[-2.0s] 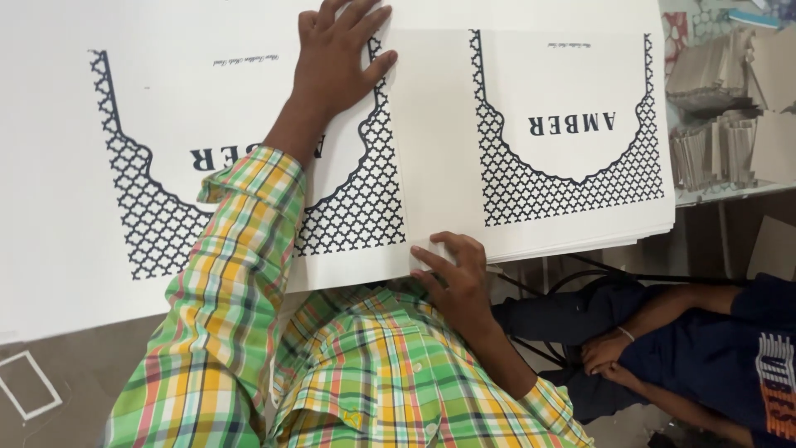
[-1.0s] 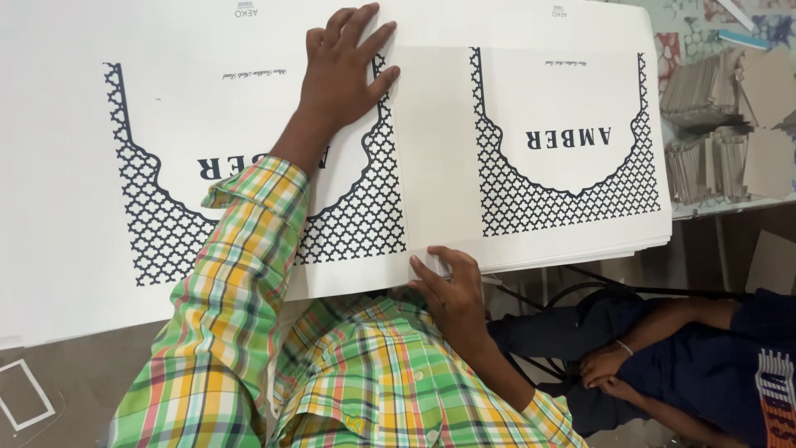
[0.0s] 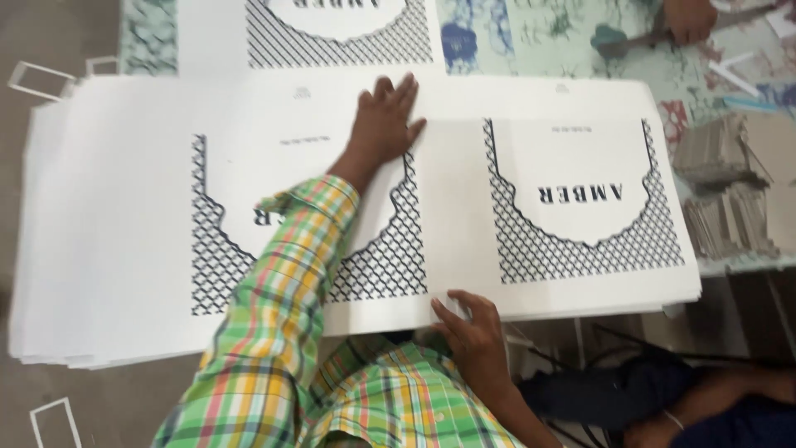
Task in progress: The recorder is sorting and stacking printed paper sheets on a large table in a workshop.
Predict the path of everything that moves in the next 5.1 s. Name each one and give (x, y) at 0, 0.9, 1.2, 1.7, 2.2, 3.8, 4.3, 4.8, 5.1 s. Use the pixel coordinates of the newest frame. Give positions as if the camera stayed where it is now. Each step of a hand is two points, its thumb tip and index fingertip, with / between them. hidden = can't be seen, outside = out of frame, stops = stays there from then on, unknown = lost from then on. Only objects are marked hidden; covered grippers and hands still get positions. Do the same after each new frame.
white AMBER printed sheet: (311, 19) (311, 19) (311, 19) (311, 19) (311, 19) hidden (282, 235) stops
left hand: (419, 122)/(411, 82) (433, 286)/(421, 230) (445, 299)/(443, 283) (443, 287)/(445, 263) (443, 333)/(463, 290) unknown
right hand: (436, 327)/(433, 302) (427, 326)/(429, 302) (446, 292)/(449, 272) (423, 294)/(420, 262) (403, 332)/(392, 308) (408, 274)/(412, 244) (438, 260)/(453, 226) (426, 253)/(436, 220) (429, 257)/(429, 223)

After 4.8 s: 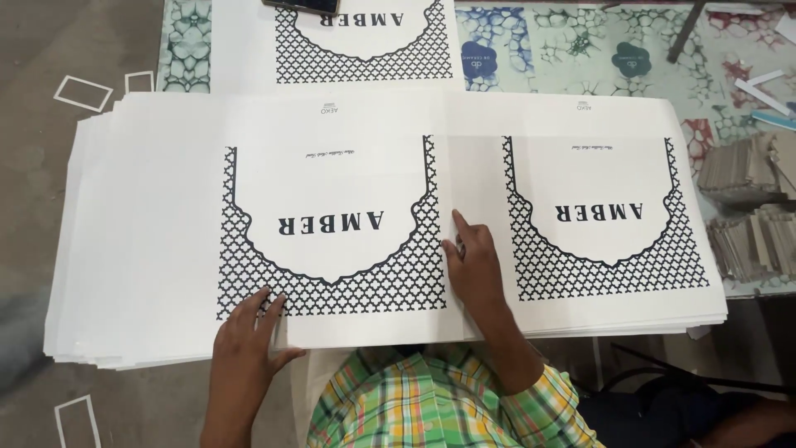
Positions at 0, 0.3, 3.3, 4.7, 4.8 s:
white AMBER printed sheet: (302, 221) (308, 219) (290, 195) stops
left hand: (302, 351)/(279, 298) (349, 316)/(334, 274) (452, 150)/(449, 146) (436, 144)/(429, 112) (436, 146)/(429, 116)

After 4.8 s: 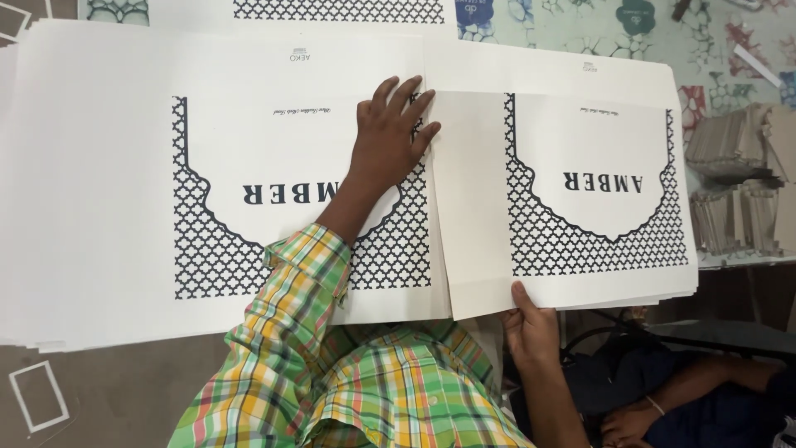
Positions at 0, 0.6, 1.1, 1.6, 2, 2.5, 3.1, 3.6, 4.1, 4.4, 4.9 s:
left hand: (435, 128)/(429, 92) (425, 125)/(426, 91) (427, 127)/(423, 88) (427, 127)/(424, 91) (428, 127)/(424, 89) (428, 126)/(425, 88) (429, 125)/(428, 86) (431, 125)/(429, 85) (431, 82)/(431, 43) (434, 90)/(415, 41) (430, 89)/(424, 45)
right hand: (518, 284)/(516, 273) (519, 289)/(509, 283) (504, 297)/(496, 306) (500, 299)/(493, 307) (456, 314)/(464, 292) (439, 314)/(437, 291) (445, 312)/(438, 289) (446, 313)/(436, 289) stops

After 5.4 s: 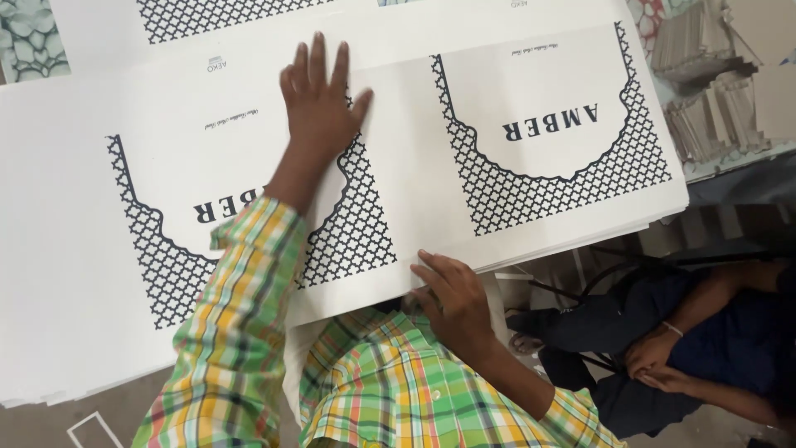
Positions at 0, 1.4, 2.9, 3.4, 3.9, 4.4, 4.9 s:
white AMBER printed sheet: (218, 21) (218, 21) outside outside outside (208, 182) (207, 227)
left hand: (364, 91)/(340, 43) (403, 282)/(361, 218) outside outside outside (228, 309)/(239, 276) (240, 339)/(226, 295)
right hand: (414, 291)/(415, 267) (404, 289)/(413, 273) (396, 249)/(416, 231) (393, 249)/(414, 231) (394, 237)/(416, 226) (432, 206)/(430, 182) (390, 216)/(403, 178)

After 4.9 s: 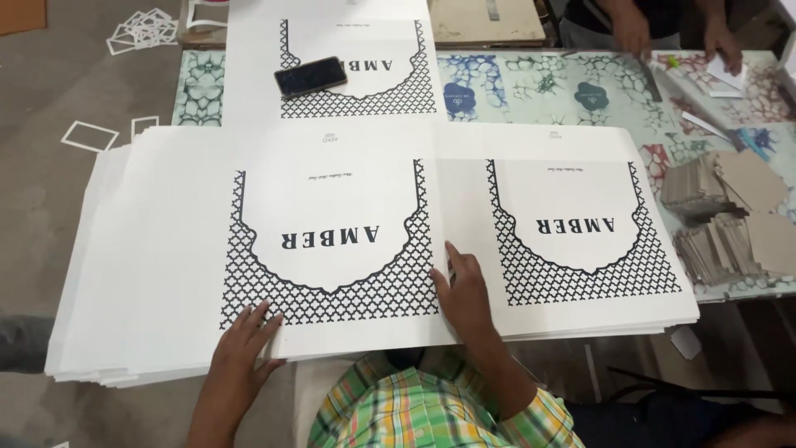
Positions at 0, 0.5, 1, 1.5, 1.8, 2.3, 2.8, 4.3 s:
white AMBER printed sheet: (302, 236) (308, 231) (316, 231) (312, 222) stops
left hand: (277, 362)/(281, 314) (300, 355)/(292, 304) (428, 268)/(427, 245) (427, 261)/(430, 240) (427, 259)/(429, 239) (425, 255)/(428, 239) (423, 253)/(427, 237) (439, 207)/(450, 197)
right hand: (433, 273)/(449, 244) (439, 270)/(452, 241) (444, 264)/(457, 234) (444, 261)/(454, 231) (437, 257)/(455, 230) (437, 255)/(455, 229) (436, 252)/(454, 227) (438, 272)/(454, 241)

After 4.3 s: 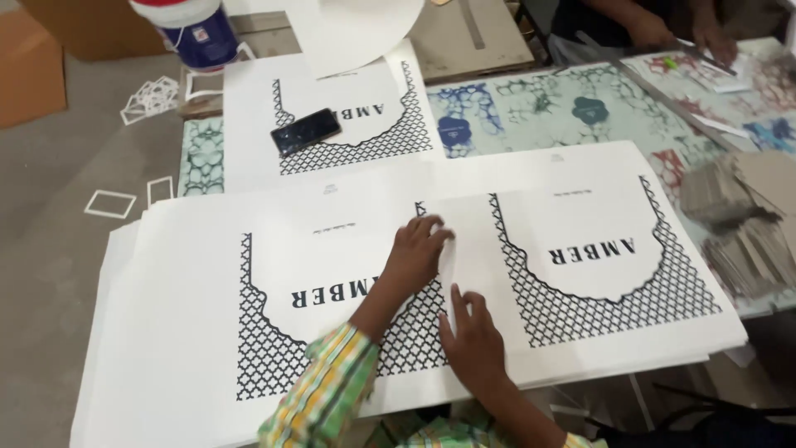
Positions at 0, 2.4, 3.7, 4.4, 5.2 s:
white AMBER printed sheet: (354, 31) (479, 81) (535, 226) stops
left hand: (436, 250)/(446, 239) (422, 208)/(417, 206) (416, 208)/(414, 186) (421, 209)/(420, 191) (425, 215)/(418, 190)
right hand: (441, 320)/(455, 286) (621, 103)/(624, 90) (566, 341)/(566, 329) (563, 346)/(564, 334) (559, 346)/(566, 336)

